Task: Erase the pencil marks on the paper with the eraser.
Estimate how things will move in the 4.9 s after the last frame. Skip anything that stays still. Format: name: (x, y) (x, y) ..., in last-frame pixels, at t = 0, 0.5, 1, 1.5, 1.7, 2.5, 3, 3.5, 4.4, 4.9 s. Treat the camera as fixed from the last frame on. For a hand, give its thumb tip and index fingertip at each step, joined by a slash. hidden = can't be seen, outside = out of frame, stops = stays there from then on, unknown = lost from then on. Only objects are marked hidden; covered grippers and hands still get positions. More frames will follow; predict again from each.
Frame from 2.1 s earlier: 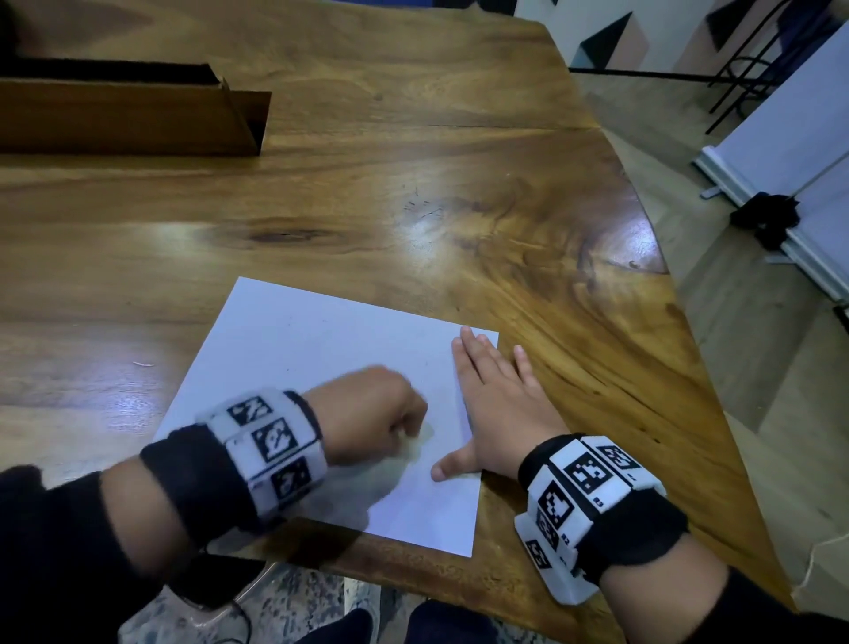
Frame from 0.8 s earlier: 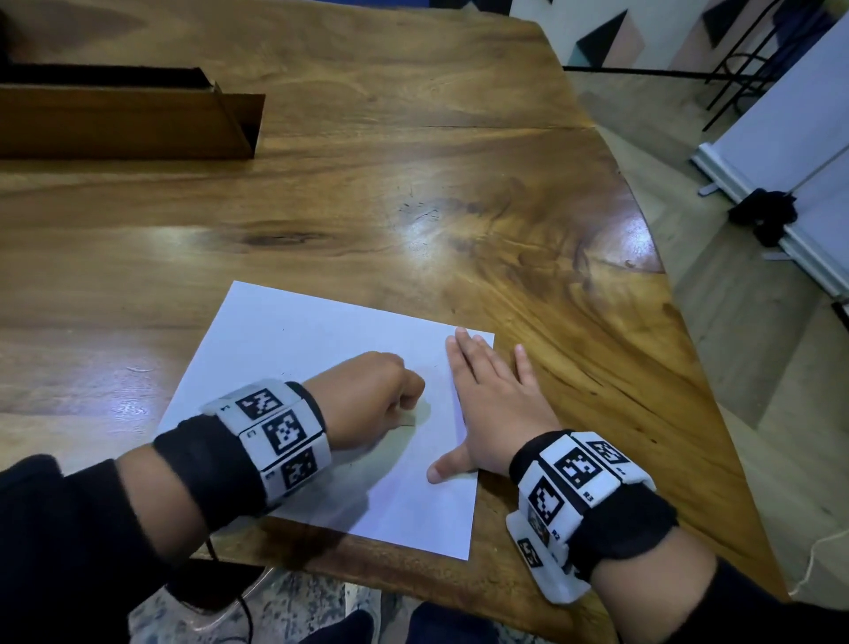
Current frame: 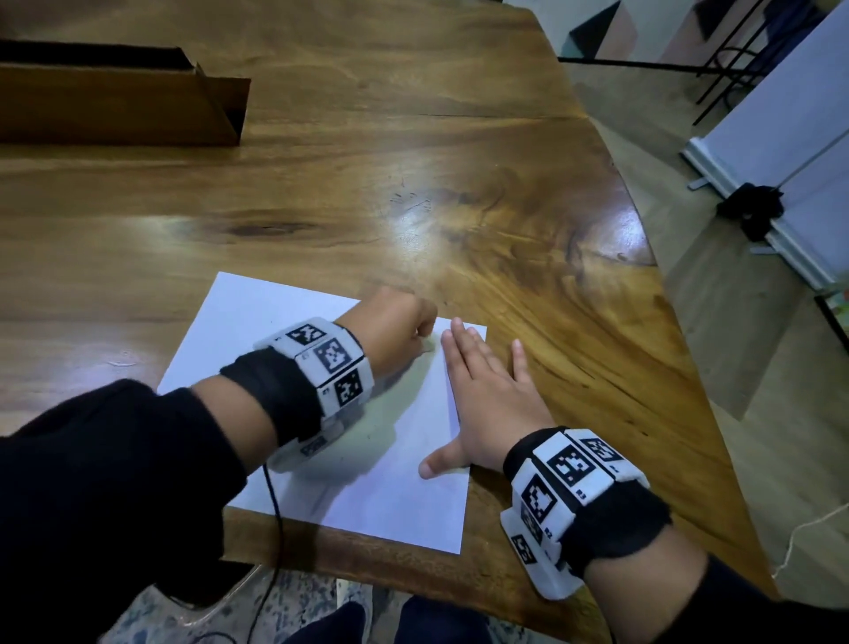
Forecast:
white eraser: (427, 344) (414, 393) (416, 371) (429, 374) (434, 375) (412, 447) (401, 468) (421, 394) (414, 406) (441, 345)
left hand: (423, 336)/(425, 333) (415, 383)/(415, 382) (419, 364)/(424, 355) (434, 359)/(438, 354) (429, 368)/(432, 361) (417, 437)/(414, 437) (413, 465)/(410, 454) (420, 393)/(423, 378) (417, 403)/(415, 400) (442, 343)/(441, 336)
right hand: (411, 469)/(448, 322) (410, 471)/(446, 322) (421, 480)/(454, 325) (423, 484)/(455, 328) (421, 483)/(453, 328) (420, 485)/(455, 329) (420, 483)/(452, 330) (426, 485)/(452, 335) stops

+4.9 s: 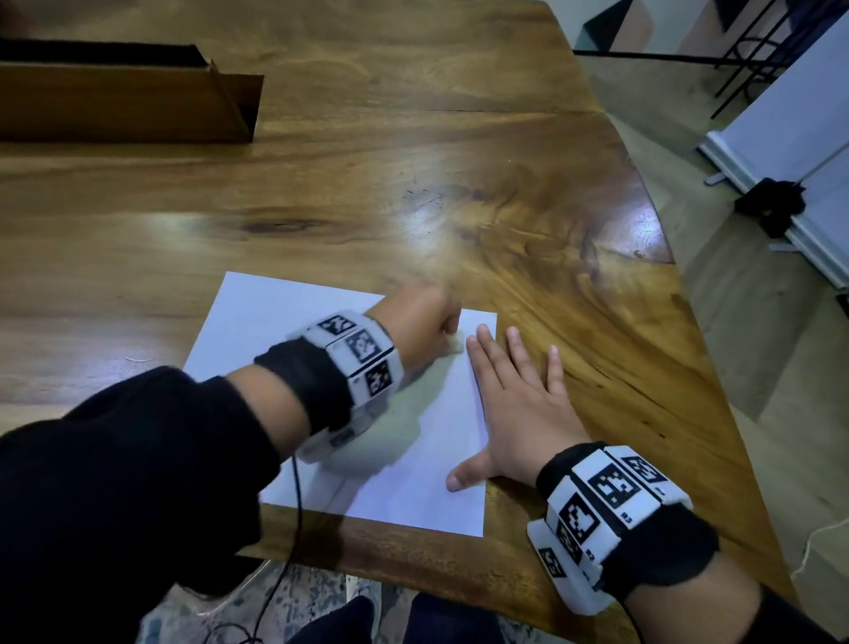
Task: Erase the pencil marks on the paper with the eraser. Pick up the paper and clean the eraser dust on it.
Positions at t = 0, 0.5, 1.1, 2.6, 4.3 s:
white eraser: (454, 344) (452, 380) (413, 463) (368, 256) hidden
white sheet of paper: (333, 394) (333, 394) (333, 394) (347, 414) outside
left hand: (454, 341)/(453, 334) (453, 369)/(449, 369) (411, 452)/(418, 448) (191, 513)/(196, 436) outside
right hand: (439, 486)/(472, 330) (438, 487)/(473, 330) (438, 481)/(472, 328) (468, 337)/(462, 341) (70, 564)/(71, 570)

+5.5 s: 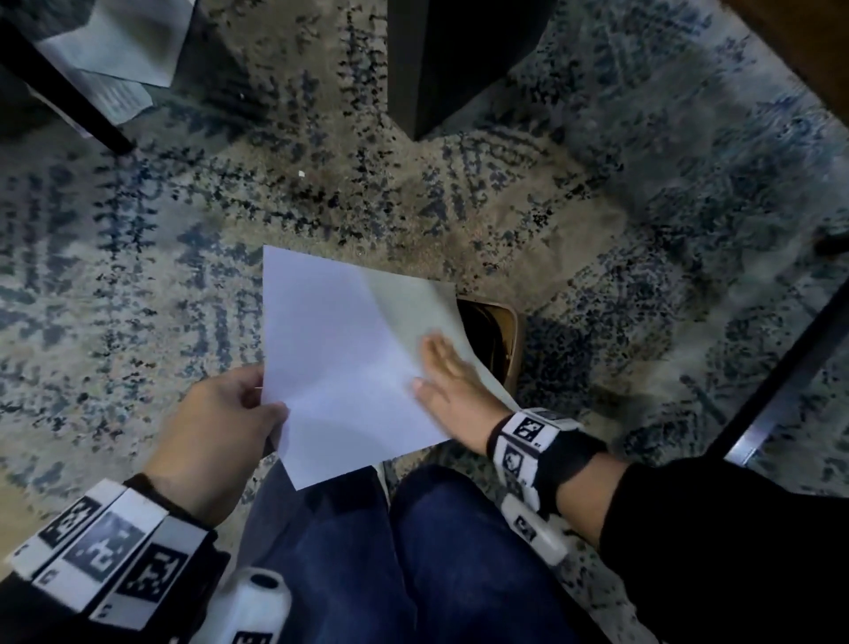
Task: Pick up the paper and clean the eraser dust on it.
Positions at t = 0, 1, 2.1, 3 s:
white sheet of paper: (365, 361) (323, 387) (337, 424) (332, 390)
left hand: (284, 409)/(309, 393) (256, 472)/(303, 414) (268, 485)/(317, 434) (273, 460)/(317, 413)
right hand: (413, 381)/(424, 338) (331, 423)/(334, 360) (406, 362)/(425, 317) (334, 442)/(335, 355)

